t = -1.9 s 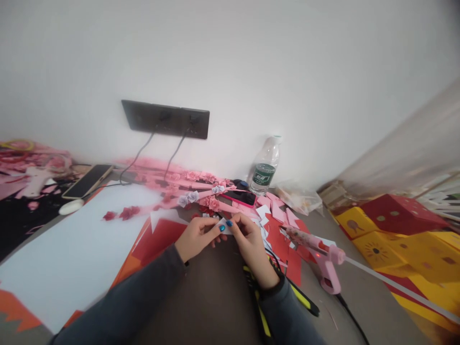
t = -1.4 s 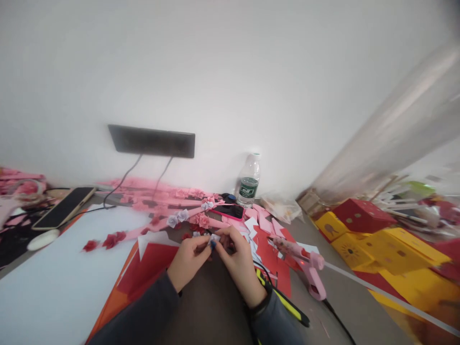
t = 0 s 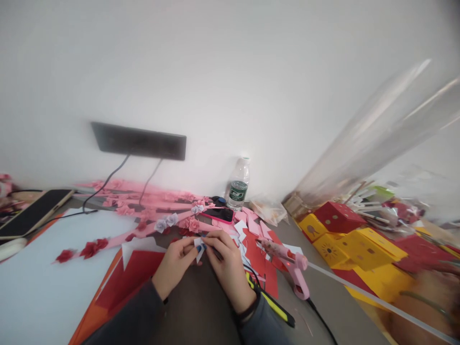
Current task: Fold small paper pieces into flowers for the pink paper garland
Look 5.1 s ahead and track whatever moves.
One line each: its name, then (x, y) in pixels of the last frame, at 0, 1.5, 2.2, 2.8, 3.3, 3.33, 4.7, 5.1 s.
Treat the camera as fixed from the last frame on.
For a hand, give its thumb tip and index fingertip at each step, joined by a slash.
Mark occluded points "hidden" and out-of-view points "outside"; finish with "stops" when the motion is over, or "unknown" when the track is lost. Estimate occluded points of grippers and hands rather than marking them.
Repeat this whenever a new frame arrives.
small pale lavender paper piece: (199, 249) (199, 259) (202, 246) stops
left hand: (208, 248)/(208, 246) (207, 248)/(201, 256) (203, 245)/(203, 245) (196, 243)/(205, 238) (198, 245)/(212, 235) (198, 245)/(212, 235) (197, 247)/(202, 239) (196, 247)/(199, 248)
right hand: (208, 245)/(199, 242) (206, 246)/(205, 253) stops

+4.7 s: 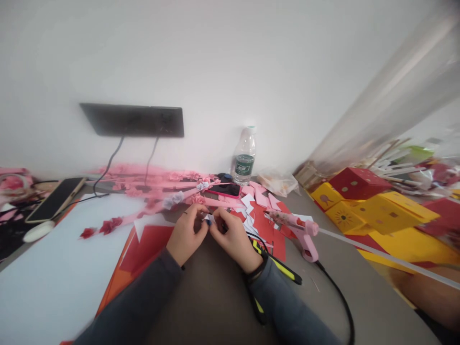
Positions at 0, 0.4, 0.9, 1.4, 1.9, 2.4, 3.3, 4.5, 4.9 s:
left hand: (203, 220)/(208, 213) (202, 220)/(204, 221) (200, 220)/(204, 221) (210, 216)/(212, 222) (212, 218)/(213, 224) (211, 221)/(212, 224) (217, 225)/(214, 235) (208, 217)/(215, 227) (208, 219)/(212, 229)
right hand: (212, 224)/(214, 226) (211, 224)/(212, 227) (209, 227)/(211, 229) (217, 214)/(211, 214) (217, 214)/(206, 211) (216, 215)/(207, 213) (214, 219)/(215, 231) (210, 223)/(206, 219) (209, 224)/(206, 218)

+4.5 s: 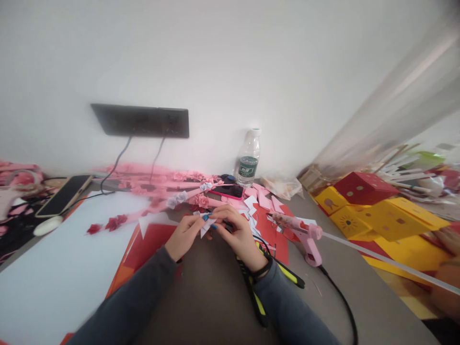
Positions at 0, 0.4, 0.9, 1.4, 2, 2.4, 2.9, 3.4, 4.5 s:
small pale lavender paper piece: (207, 225) (207, 225) (206, 223) (206, 225) (206, 225) (210, 224) (212, 220) stops
left hand: (212, 217)/(217, 227) (211, 219)/(215, 229) (208, 218)/(212, 231) (211, 217)/(214, 231) (212, 217)/(218, 233) (215, 221)/(221, 219) (218, 221)/(220, 228) (214, 217)/(215, 211) (212, 218)/(215, 215)
right hand: (213, 223)/(209, 219) (212, 224)/(209, 218) (216, 219)/(209, 218) (213, 222)/(209, 219) (211, 222)/(209, 223) (215, 215)/(215, 221) (220, 213)/(222, 219) (214, 217)/(213, 214) (216, 215)/(218, 215)

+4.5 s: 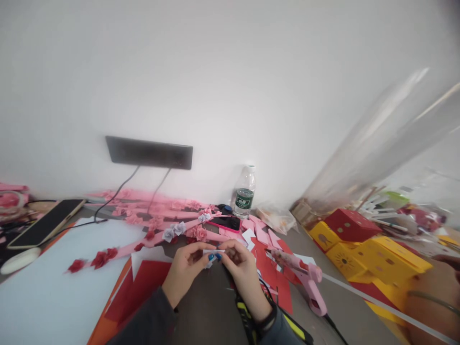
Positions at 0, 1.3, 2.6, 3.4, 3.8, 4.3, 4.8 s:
left hand: (213, 254)/(215, 251) (209, 255)/(213, 243) (212, 252)/(207, 242) (206, 254)/(208, 257) (207, 252)/(207, 248) (210, 257)/(211, 251) (212, 257)/(212, 254)
right hand: (217, 251)/(219, 251) (215, 251)/(216, 257) (212, 254)/(214, 264) (217, 251)/(217, 260) (214, 255)/(216, 266) stops

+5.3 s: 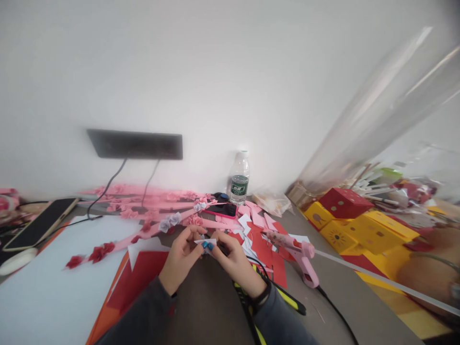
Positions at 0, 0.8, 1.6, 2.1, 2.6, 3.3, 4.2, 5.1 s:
small pale lavender paper piece: (207, 243) (207, 245) (197, 231) (203, 205) (204, 209) (197, 209) stops
left hand: (207, 241)/(206, 235) (204, 239)/(203, 234) (198, 230)/(194, 226) (202, 207)/(199, 203) (202, 215)/(199, 207) (198, 213)/(197, 211) (200, 213)/(200, 212) (199, 213)/(196, 212)
right hand: (208, 242)/(212, 254) (206, 243)/(209, 251) (201, 231)/(207, 241) (202, 206)/(205, 211) (206, 208)/(205, 213) (206, 209)/(203, 211) (206, 211)/(203, 212) (207, 207)/(203, 203)

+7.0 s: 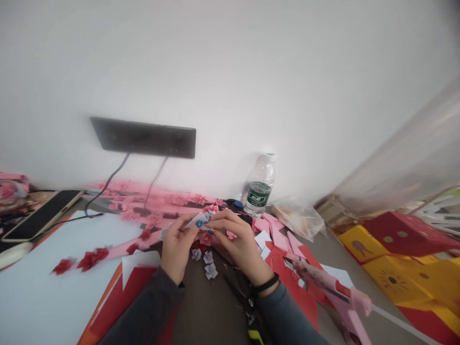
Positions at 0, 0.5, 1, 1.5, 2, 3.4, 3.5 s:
small pale lavender paper piece: (201, 221) (209, 226) (210, 229) (209, 228) (205, 228) (205, 233) (205, 233)
left hand: (201, 221)/(200, 215) (208, 228)/(208, 226) (209, 231)/(211, 226) (209, 228)/(210, 229) (203, 223)/(204, 223) stops
right hand: (212, 226)/(204, 230) (214, 222)/(218, 226) (213, 222)/(219, 227) (212, 224)/(218, 226) (208, 227)/(213, 229) (203, 240)/(205, 230) (202, 241)/(205, 228)

